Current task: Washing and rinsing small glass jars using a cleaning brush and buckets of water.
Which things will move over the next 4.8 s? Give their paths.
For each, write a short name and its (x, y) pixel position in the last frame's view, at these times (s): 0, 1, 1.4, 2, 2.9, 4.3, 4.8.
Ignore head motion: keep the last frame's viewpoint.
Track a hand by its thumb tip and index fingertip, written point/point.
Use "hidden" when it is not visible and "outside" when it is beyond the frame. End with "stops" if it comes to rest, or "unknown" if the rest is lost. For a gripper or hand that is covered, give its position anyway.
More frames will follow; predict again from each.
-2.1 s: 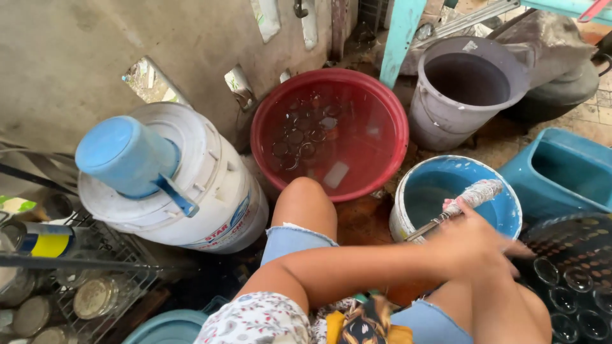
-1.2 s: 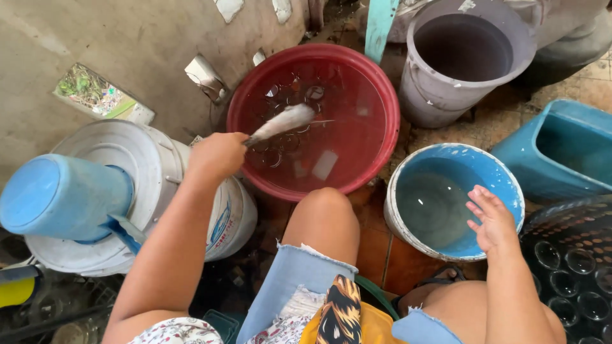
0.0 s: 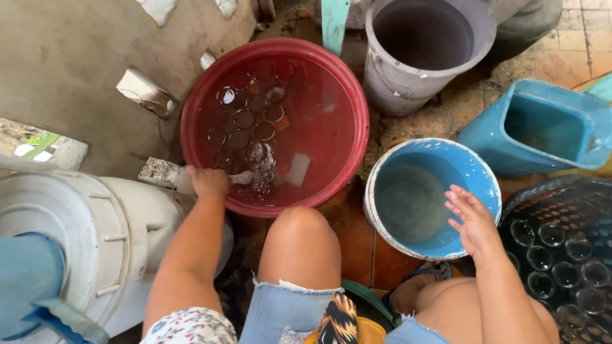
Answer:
cloth-wrapped bottle brush: (235, 178) (264, 175) (271, 177) (300, 171) (294, 152) (401, 199) (395, 191)
tall clear glass jar: hidden hidden hidden (326, 159) (324, 123) (459, 194) (485, 190)
left hand: (214, 177)/(214, 181) (239, 174)/(238, 177) (248, 181)/(248, 180) (275, 184)/(272, 185) (279, 173)/(275, 174) (362, 201)/(357, 196) (375, 195)/(375, 184)
right hand: (451, 193)/(453, 186) (454, 193)/(452, 187) (451, 193)/(451, 186) (446, 194)/(449, 188) (449, 194)/(452, 186) (486, 184)/(484, 188) (466, 187)/(515, 177)

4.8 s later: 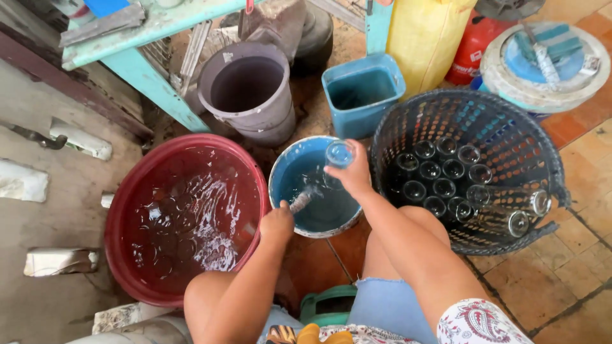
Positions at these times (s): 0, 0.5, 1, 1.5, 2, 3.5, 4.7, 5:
cloth-wrapped bottle brush: (297, 204) (289, 193) (297, 191) (291, 196) (288, 222) (294, 206) (311, 209) (283, 175)
tall clear glass jar: (338, 162) (337, 160) (335, 162) (339, 159) (335, 161) (339, 161) (336, 159) (326, 170)
left hand: (283, 218)/(280, 210) (267, 233)/(269, 213) (268, 228)/(277, 206) (258, 233)/(264, 214) (269, 263)/(270, 246) (280, 246)/(280, 225) (290, 248)/(295, 225) (278, 209)/(279, 187)
right hand: (324, 170)/(348, 141) (328, 175)/(339, 144) (325, 180)/(337, 149) (328, 175)/(342, 144) (348, 148)/(353, 149) (341, 148)/(337, 156) (344, 145)/(331, 151) (336, 155)/(317, 159)

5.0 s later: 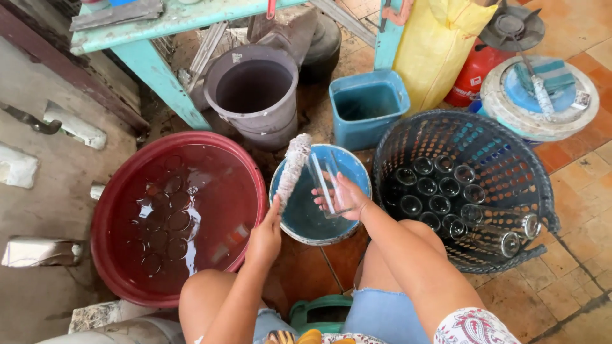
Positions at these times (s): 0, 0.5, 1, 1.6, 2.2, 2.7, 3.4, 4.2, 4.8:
cloth-wrapped bottle brush: (286, 186) (300, 219) (298, 205) (293, 198) (295, 197) (297, 209) (287, 190) (310, 222) (304, 212)
left hand: (279, 220)/(281, 198) (285, 243)/(290, 226) (281, 240)/(287, 215) (281, 234)/(285, 209) (279, 233)/(283, 208) (277, 249)/(282, 224) (277, 221)/(280, 200) (282, 257)/(291, 232) (281, 250)/(287, 226)
right hand: (340, 170)/(319, 171) (348, 165)/(329, 170) (340, 168)/(323, 175) (344, 169)/(325, 169) stops

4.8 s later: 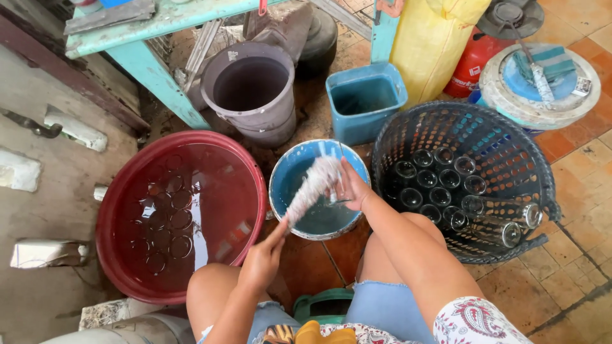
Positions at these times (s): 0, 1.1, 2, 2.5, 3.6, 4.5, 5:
cloth-wrapped bottle brush: (301, 203) (296, 201) (301, 202) (301, 194) (307, 210) (301, 207) (285, 199)
tall clear glass jar: (335, 172) (332, 167) (333, 163) (334, 168) (353, 165) (345, 167) (346, 161)
left hand: (280, 240)/(285, 217) (274, 239)/(280, 215) (279, 240)/(284, 217) (290, 228)/(289, 206) (286, 251)/(291, 227) (286, 254)/(288, 228) (271, 228)/(282, 210)
right hand: (343, 156)/(325, 163) (340, 159)/(327, 164) (343, 157)/(323, 159) (346, 160)/(325, 160) (344, 155)/(349, 161) (355, 150)/(334, 160) (345, 150)/(342, 159)

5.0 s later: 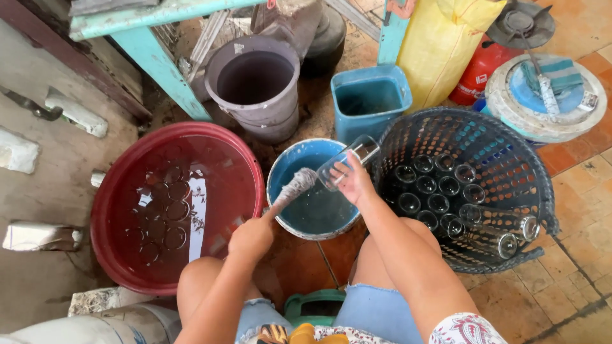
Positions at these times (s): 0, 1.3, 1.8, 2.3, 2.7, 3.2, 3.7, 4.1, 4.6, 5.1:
cloth-wrapped bottle brush: (285, 198) (293, 167) (302, 180) (321, 205) (335, 214) (330, 206) (342, 209) (331, 200) (341, 211) (335, 203)
tall clear glass jar: (348, 162) (330, 167) (328, 168) (344, 174) (353, 174) (357, 172) (367, 169) (354, 171) (367, 170) (359, 172)
left hand: (270, 226)/(282, 209) (259, 177)/(274, 173) (280, 192)/(275, 187) (297, 236)/(298, 222) (314, 248)/(319, 234) (298, 238)/(309, 215) (314, 235)/(321, 218) (291, 233)/(313, 209) (316, 238)/(325, 224) (308, 234)/(315, 210)
right hand: (348, 152)/(344, 160) (322, 187)/(336, 152) (321, 188)/(333, 148) (367, 147)/(357, 150) (391, 145)/(362, 145) (386, 142)/(353, 146) (395, 142)/(362, 141) (375, 142)/(363, 145) (401, 140)/(376, 143) (389, 139)/(356, 143)

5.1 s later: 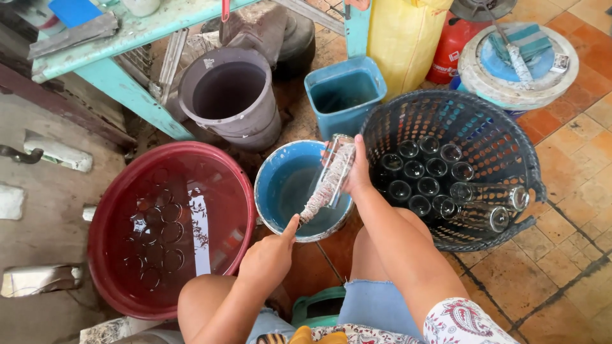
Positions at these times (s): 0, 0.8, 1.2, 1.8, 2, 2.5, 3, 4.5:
cloth-wrapped bottle brush: (314, 206) (308, 212) (313, 209) (322, 215) (316, 209) (312, 209) (307, 207) (295, 213)
left hand: (290, 242)/(295, 217) (302, 249)/(302, 229) (296, 243)/(294, 224) (302, 243)/(311, 232) (292, 238)/(296, 220) (286, 242)/(295, 224) (285, 247)/(294, 222) (272, 254)/(268, 252)
right hand: (360, 134)/(328, 143) (356, 138)/(331, 143) (366, 137)/(333, 142) (372, 136)/(335, 140) (366, 135)/(334, 141) (370, 136)/(346, 140) (358, 138)/(331, 143) (357, 137)/(337, 148)

